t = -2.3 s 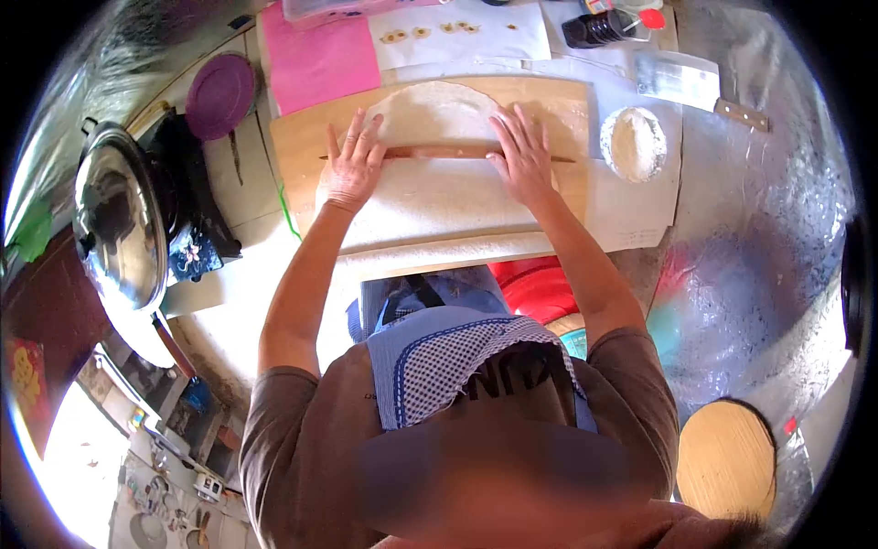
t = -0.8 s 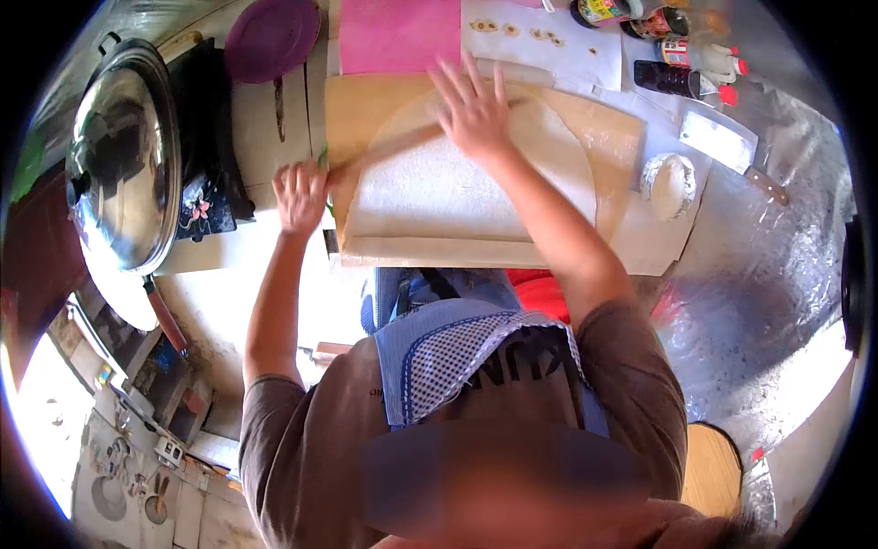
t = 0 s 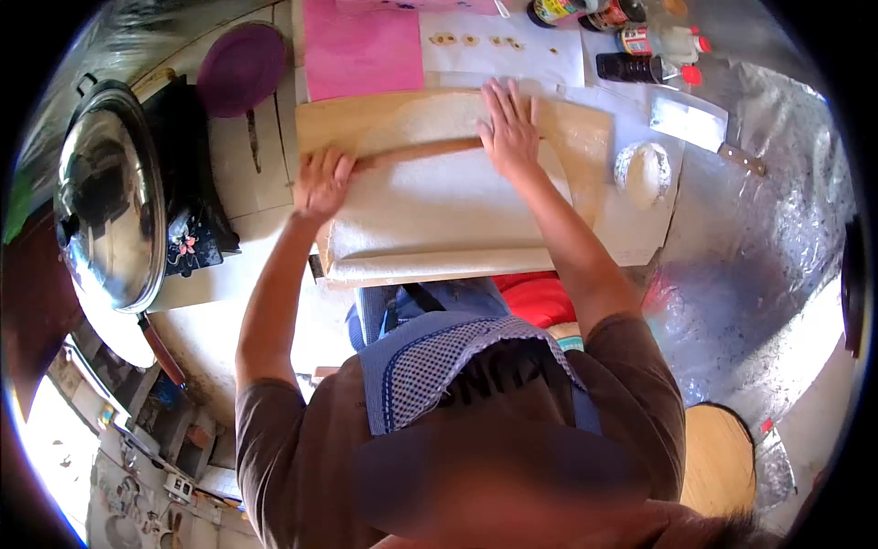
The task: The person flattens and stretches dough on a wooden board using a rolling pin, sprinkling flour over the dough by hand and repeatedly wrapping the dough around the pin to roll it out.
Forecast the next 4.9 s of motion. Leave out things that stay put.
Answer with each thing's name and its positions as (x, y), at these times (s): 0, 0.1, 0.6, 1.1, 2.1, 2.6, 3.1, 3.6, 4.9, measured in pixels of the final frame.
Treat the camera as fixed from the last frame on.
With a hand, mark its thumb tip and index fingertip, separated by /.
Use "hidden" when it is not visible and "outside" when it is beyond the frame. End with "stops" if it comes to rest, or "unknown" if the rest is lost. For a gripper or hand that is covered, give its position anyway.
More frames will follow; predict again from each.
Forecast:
thin tapered brown rolling pin: (425, 148) (425, 121) (473, 130) (486, 121) outside (523, 35) stops
long pale wooden rolling pin: (450, 264) (450, 264) (450, 264) (450, 264) (450, 264) (453, 252) (448, 237) (460, 235) (457, 228)
large sheet of dough: (446, 192) (445, 185) (465, 187) (479, 180) (495, 190) (465, 189) (470, 186) (470, 184) (448, 185)
left hand: (345, 175)/(346, 158) (346, 145)/(347, 127) (409, 126)/(411, 112) (417, 110)/(424, 90) (425, 196)/(433, 180) (412, 287)/(407, 254) (406, 261)/(396, 229) (400, 266)/(396, 239) (405, 248)/(396, 215)
right hand: (478, 120)/(485, 88) (477, 82)/(487, 53) (537, 118)/(551, 93) (556, 106)/(575, 83) outside (523, 261)/(529, 233) (533, 237)/(546, 211) (625, 168)/(625, 161) (509, 165)/(519, 135)

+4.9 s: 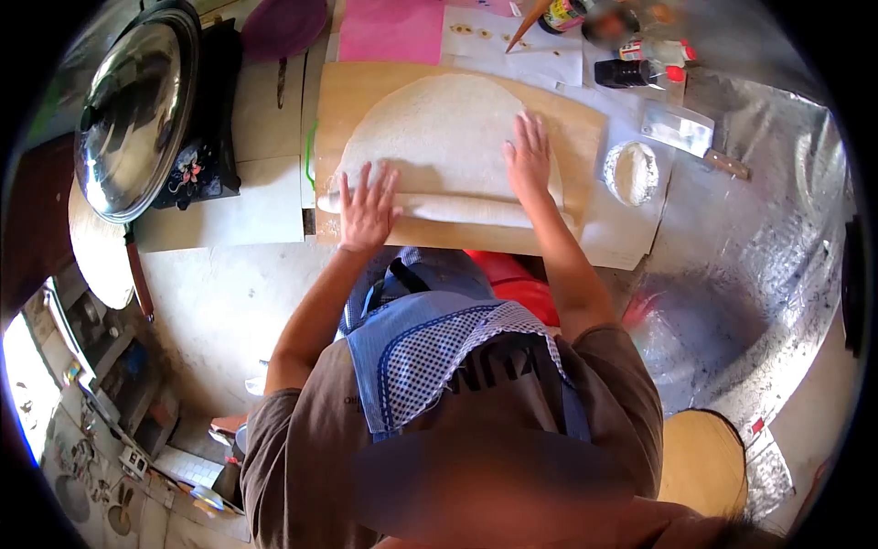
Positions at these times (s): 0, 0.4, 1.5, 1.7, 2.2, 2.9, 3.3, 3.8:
long pale wooden rolling pin: (450, 209) (458, 159) (456, 199) (469, 155) (473, 134) (464, 194) (468, 162) (461, 165)
large sheet of dough: (447, 151) (463, 131) (458, 147) (474, 126) (478, 115) (468, 192) (471, 136) (466, 137)
left hand: (399, 205)/(396, 171) (424, 148)/(417, 109) (383, 189)/(365, 147) (381, 119)/(355, 82) (388, 102)/(374, 65) (407, 191)/(392, 147) (442, 207)/(436, 160) (428, 154)/(403, 114)
right hand: (506, 143)/(517, 116) (496, 158)/(511, 128) (536, 198)/(550, 170) (552, 138)/(573, 113) (547, 120)/(568, 97) (517, 188)/(541, 156) (493, 200)/(510, 163) (498, 151)/(516, 122)

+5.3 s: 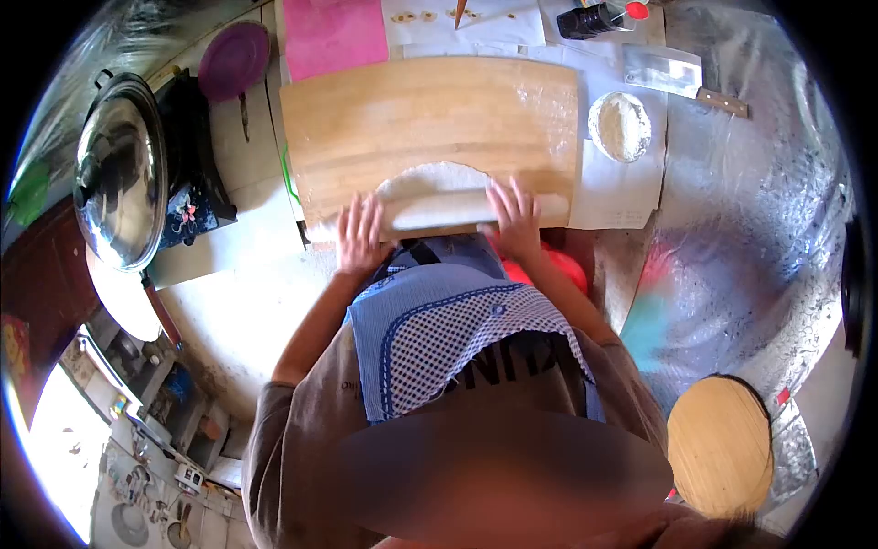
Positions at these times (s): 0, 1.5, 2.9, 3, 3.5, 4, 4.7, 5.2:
long pale wooden rolling pin: (438, 211) (429, 101) (427, 87) (428, 102) (438, 168) (429, 107) (438, 209) (431, 150)
large sheet of dough: (436, 199) (429, 99) (427, 87) (428, 102) (438, 168) (429, 107) (438, 209) (431, 150)
left hand: (390, 241)/(380, 203) (391, 98)/(369, 64) (383, 95)/(374, 63) (373, 122)/(372, 92) (396, 149)/(370, 111) (427, 69)/(406, 37) (387, 204)/(374, 193) (432, 137)/(424, 103)
right hand: (480, 225)/(489, 189) (459, 81)/(474, 49) (462, 88)/(467, 54) (479, 115)/(470, 84) (465, 142)/(475, 106) (436, 64)/(447, 41) (487, 178)/(492, 174) (431, 126)/(435, 101)

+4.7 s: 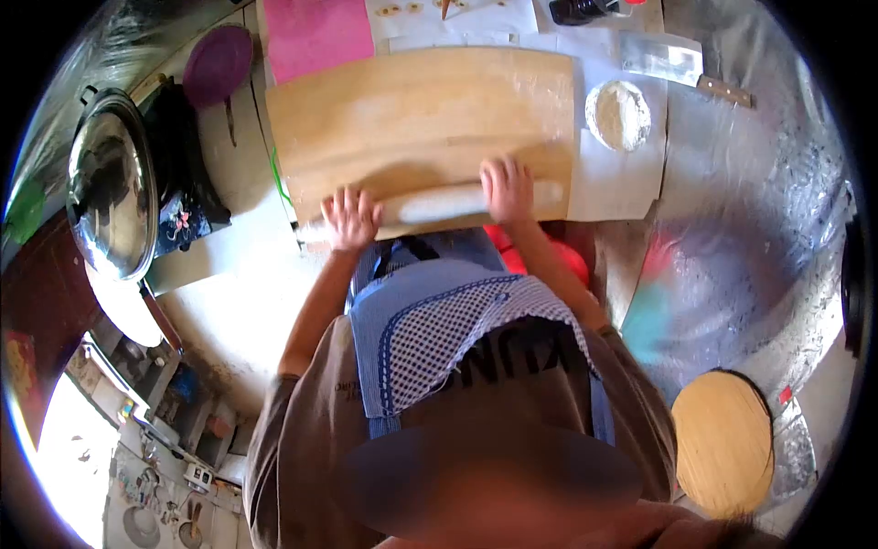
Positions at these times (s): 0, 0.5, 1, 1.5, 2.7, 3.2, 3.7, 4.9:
long pale wooden rolling pin: (431, 206) (420, 146) (411, 105) (418, 118) (414, 96) (423, 156) (425, 213) (419, 171)
large sheet of dough: (431, 206) (420, 146) (411, 105) (418, 114) (412, 85) (412, 122) (414, 149) (419, 124)
left hand: (379, 202)/(365, 191) (422, 132)/(412, 98) (338, 142)/(330, 109) (351, 117)/(329, 82) (335, 108)/(320, 78) (339, 186)/(324, 157) (344, 235)/(337, 215) (344, 200)/(334, 175)
right hand: (480, 172)/(485, 167) (420, 121)/(423, 95) (492, 111)/(484, 85) (487, 97)/(500, 63) (493, 97)/(496, 65) (505, 164)/(509, 132) (512, 215)/(507, 190) (499, 180)/(496, 154)

